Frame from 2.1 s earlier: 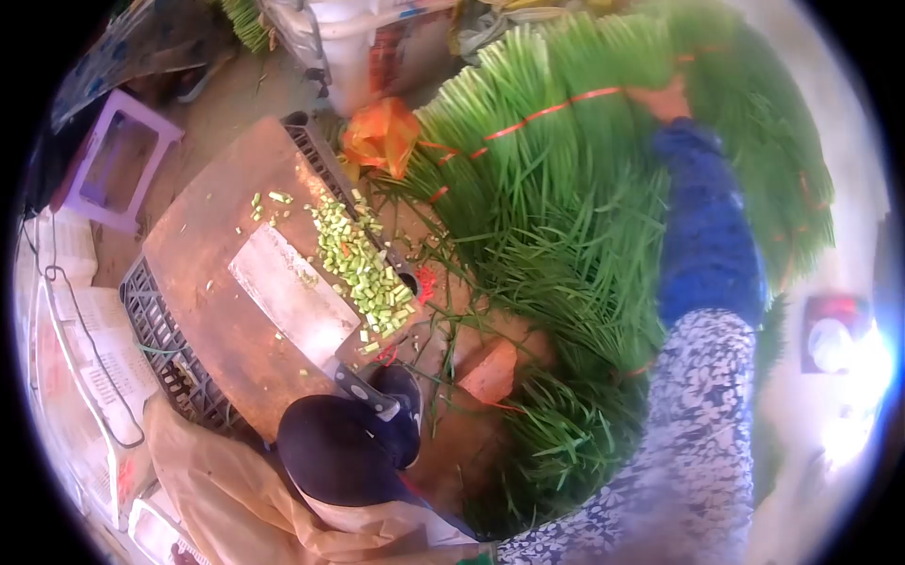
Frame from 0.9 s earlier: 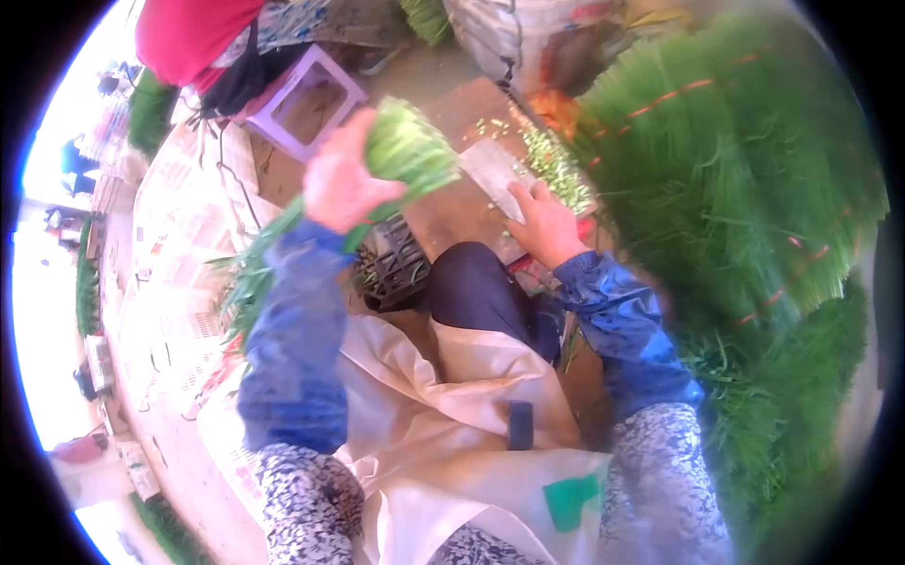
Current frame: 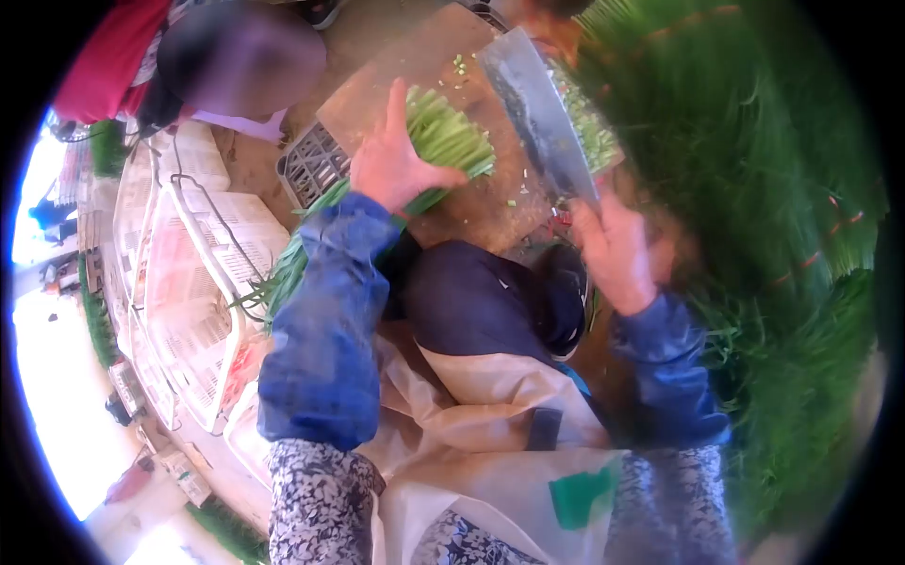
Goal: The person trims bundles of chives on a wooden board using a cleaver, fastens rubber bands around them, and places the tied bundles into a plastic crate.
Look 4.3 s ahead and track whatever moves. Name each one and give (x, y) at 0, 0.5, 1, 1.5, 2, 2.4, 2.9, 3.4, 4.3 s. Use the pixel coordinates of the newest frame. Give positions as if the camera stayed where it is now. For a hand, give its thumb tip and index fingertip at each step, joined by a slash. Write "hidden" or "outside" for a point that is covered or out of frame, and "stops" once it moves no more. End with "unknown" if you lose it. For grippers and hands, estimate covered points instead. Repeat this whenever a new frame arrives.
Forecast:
steel cleaver with dark handle: (542, 120) (521, 134) (522, 124) (516, 103) (502, 90) (550, 103) (463, 90) (483, 59) (406, 59)
chive bundle with red band: (382, 184) (380, 201) (371, 204) (357, 221) (352, 210) (353, 191) (386, 167) (356, 176) (310, 212)
left hand: (458, 181)/(406, 92) (459, 187)/(431, 142) (454, 180)/(430, 139) (447, 154)/(433, 138) (444, 158)/(433, 136) (453, 177)/(427, 122) (440, 151)/(413, 95) (397, 181)/(357, 93) (380, 205)/(358, 124)
right hand: (573, 203)/(574, 202) (544, 210)/(557, 206) (528, 183)/(547, 184) (516, 148)/(525, 149) (496, 161)/(506, 162) (564, 161)/(577, 164) (506, 124)/(517, 126) (525, 119)/(524, 106) (391, 125)/(386, 114)

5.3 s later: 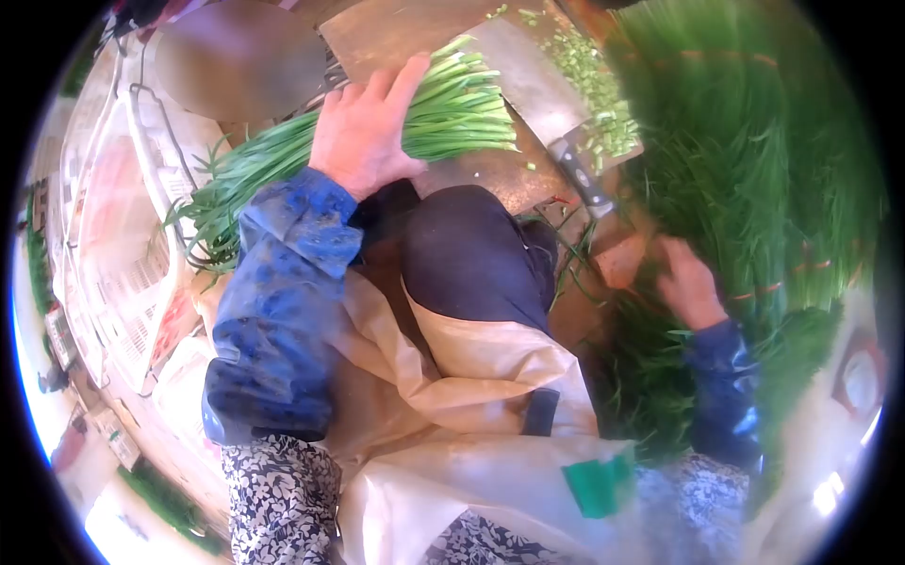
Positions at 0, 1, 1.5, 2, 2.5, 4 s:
steel cleaver with dark handle: (534, 88) (535, 83) (515, 92) (556, 58) (581, 89) (535, 91)
chive bundle with red band: (353, 141) (403, 148) (398, 152) (385, 140) (409, 130) (420, 324)
left hand: (415, 155)/(421, 58) (455, 132)/(448, 97) (454, 138)/(445, 108) (424, 116)/(379, 36) (449, 155)/(440, 53) (446, 334)/(386, 218)
right hand: (669, 274)/(667, 243) (558, 134)/(563, 144) (531, 120)/(537, 126) (581, 130)/(587, 134) (599, 148)/(602, 153) (523, 281)/(547, 238)

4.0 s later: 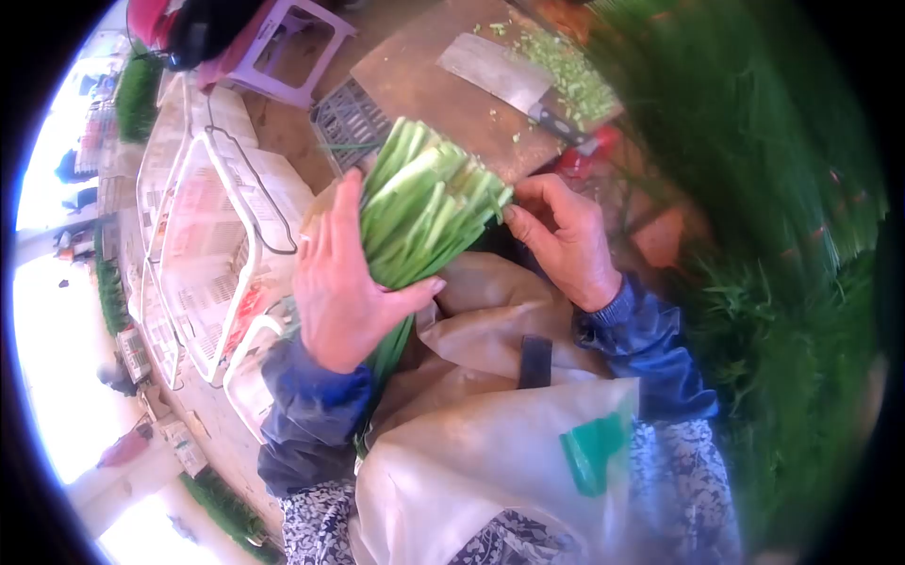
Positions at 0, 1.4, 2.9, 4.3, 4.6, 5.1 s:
chive bundle with red band: (396, 261) (389, 289) (399, 288) (408, 278) (394, 284) (395, 278)
left hand: (429, 280)/(356, 174) (419, 249)/(376, 175) (429, 295)/(388, 177) (420, 273)/(379, 178) (417, 273)/(372, 181) (419, 281)/(372, 187)
right hand: (493, 226)/(515, 188) (466, 257)/(466, 223) (511, 202)/(510, 192) (597, 193)/(589, 155) (474, 200)/(493, 184) (491, 227)/(477, 207)

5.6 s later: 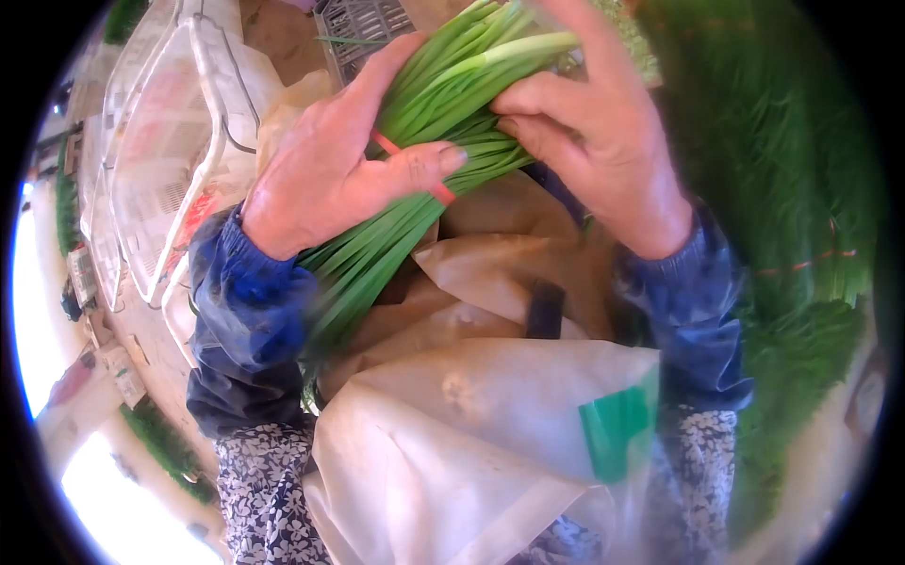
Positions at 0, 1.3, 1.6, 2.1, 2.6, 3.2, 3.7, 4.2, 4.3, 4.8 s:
chive bundle with red band: (417, 177) (425, 169) (439, 168) (441, 171) (440, 173) (443, 177) (449, 178) (442, 175) (443, 173) (430, 172)
left hand: (457, 156)/(426, 50) (453, 147)/(423, 47) (461, 150)/(423, 46) (462, 150)/(431, 47) (464, 146)/(433, 46) (461, 134)/(433, 34) (468, 124)/(438, 35) (464, 118)/(438, 30) (459, 118)/(434, 34) (453, 115)/(420, 26)
right hand: (519, 124)/(514, 101) (554, 127)/(578, 91) (562, 114)/(572, 94) (589, 103)/(605, 93) (567, 133)/(599, 112) (558, 107)/(565, 101) (618, 81)/(613, 56) (646, 86)/(650, 90) (649, 109)/(652, 109) (606, 56)/(609, 55)

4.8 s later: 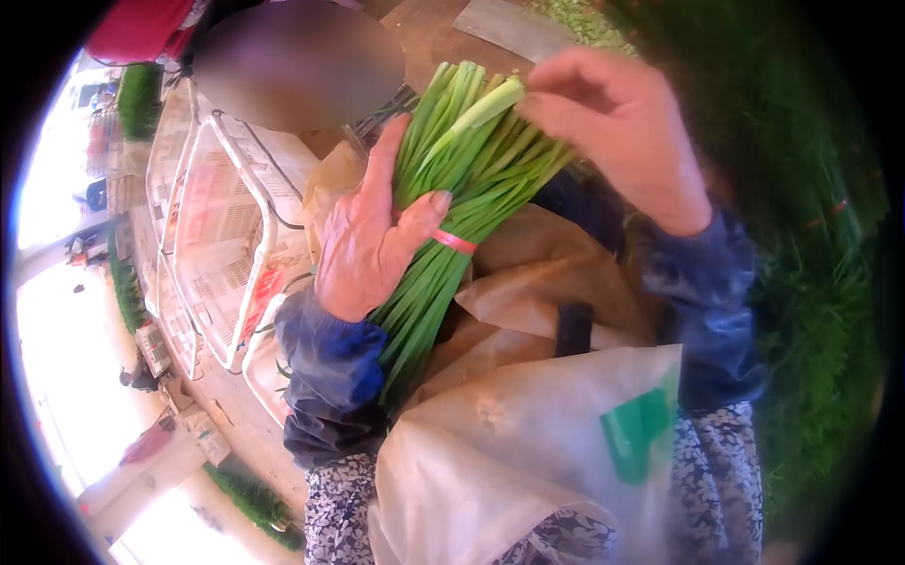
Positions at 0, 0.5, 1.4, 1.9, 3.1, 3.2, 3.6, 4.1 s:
chive bundle with red band: (438, 237) (432, 242) (447, 240) (442, 234) (49, 207) (49, 215) (443, 223) (476, 209)
left hand: (440, 193)/(398, 121) (435, 187)/(398, 123) (432, 183)/(404, 124) (481, 255)/(403, 127) unknown
right hand: (534, 104)/(540, 98) (582, 70)/(582, 48) (587, 140)/(586, 133) (567, 92)/(570, 106) (474, 264)/(460, 207) (433, 435)/(376, 432) (461, 335)/(450, 315) (472, 352)/(465, 336)

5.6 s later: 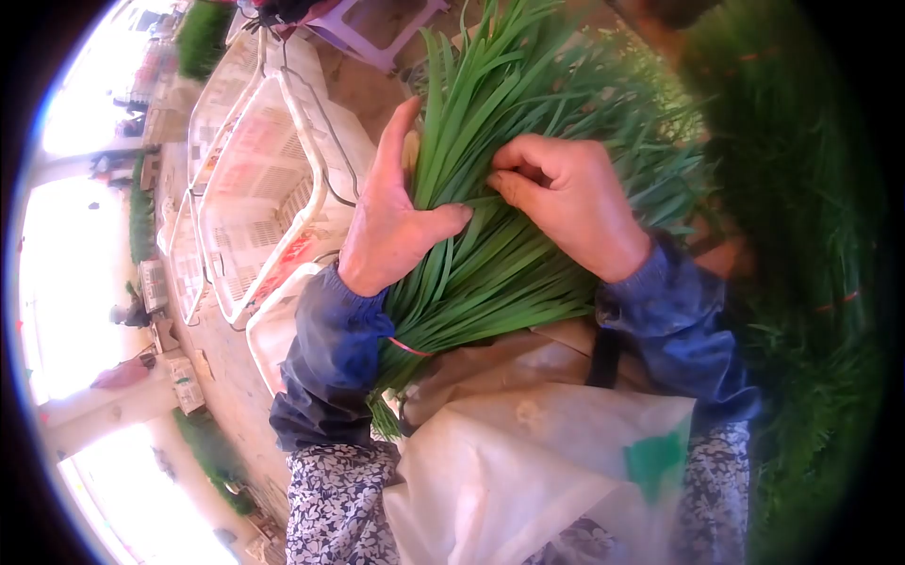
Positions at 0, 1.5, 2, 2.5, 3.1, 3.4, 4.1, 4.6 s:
chive bundle with red band: (488, 240) (436, 295) (398, 366) (403, 280) (397, 289) (364, 258) (453, 266) (474, 243)
left hand: (464, 208)/(417, 102) (287, 243)/(272, 192) (352, 384)/(325, 345) (368, 349)/(340, 215) (418, 341)/(378, 241) (449, 329)/(334, 202) (487, 310)/(465, 164) (496, 283)/(497, 178)
right hand: (503, 181)/(505, 168) (507, 341)/(442, 310) (436, 361)/(301, 319) (467, 382)/(364, 284) (423, 342)/(391, 181) (394, 310)/(282, 142) (551, 275)/(549, 185) (578, 223)/(569, 185)

